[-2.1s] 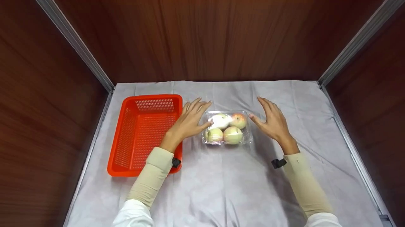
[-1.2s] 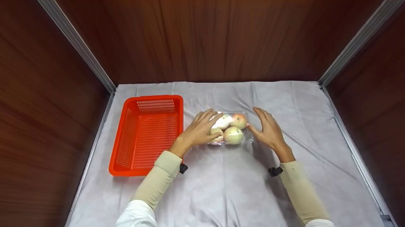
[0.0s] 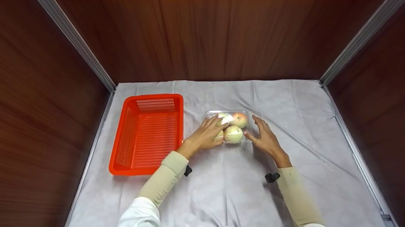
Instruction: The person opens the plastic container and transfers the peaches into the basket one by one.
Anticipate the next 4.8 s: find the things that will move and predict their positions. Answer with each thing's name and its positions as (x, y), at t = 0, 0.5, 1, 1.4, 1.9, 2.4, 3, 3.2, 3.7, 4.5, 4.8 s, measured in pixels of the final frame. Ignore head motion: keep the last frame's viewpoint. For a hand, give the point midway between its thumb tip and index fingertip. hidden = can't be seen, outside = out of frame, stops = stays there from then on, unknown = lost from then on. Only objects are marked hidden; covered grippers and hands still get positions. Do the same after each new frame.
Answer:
right hand: (252, 122) (249, 126) (248, 130) stops

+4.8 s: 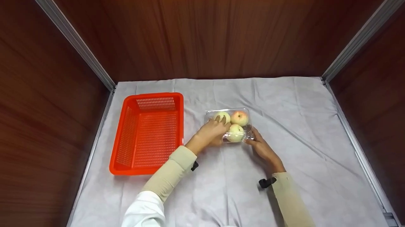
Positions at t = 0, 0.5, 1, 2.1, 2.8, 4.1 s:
clear plastic clamshell container: (229, 125) (229, 125) (230, 125) (230, 124) (229, 123) (229, 117)
left hand: (228, 129) (229, 125) (226, 119) (229, 110) (226, 104) (221, 86)

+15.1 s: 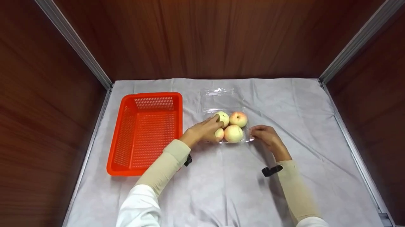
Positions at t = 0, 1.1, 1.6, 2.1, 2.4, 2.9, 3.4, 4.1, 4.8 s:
pale yellow peach: (216, 133) (217, 130) (219, 127) (220, 123) (220, 121) (220, 118) (219, 114) (217, 112) (215, 110)
left hand: (224, 133) (225, 131) (226, 127) (227, 124) (227, 122) (228, 118) (227, 116) (226, 114) (223, 111)

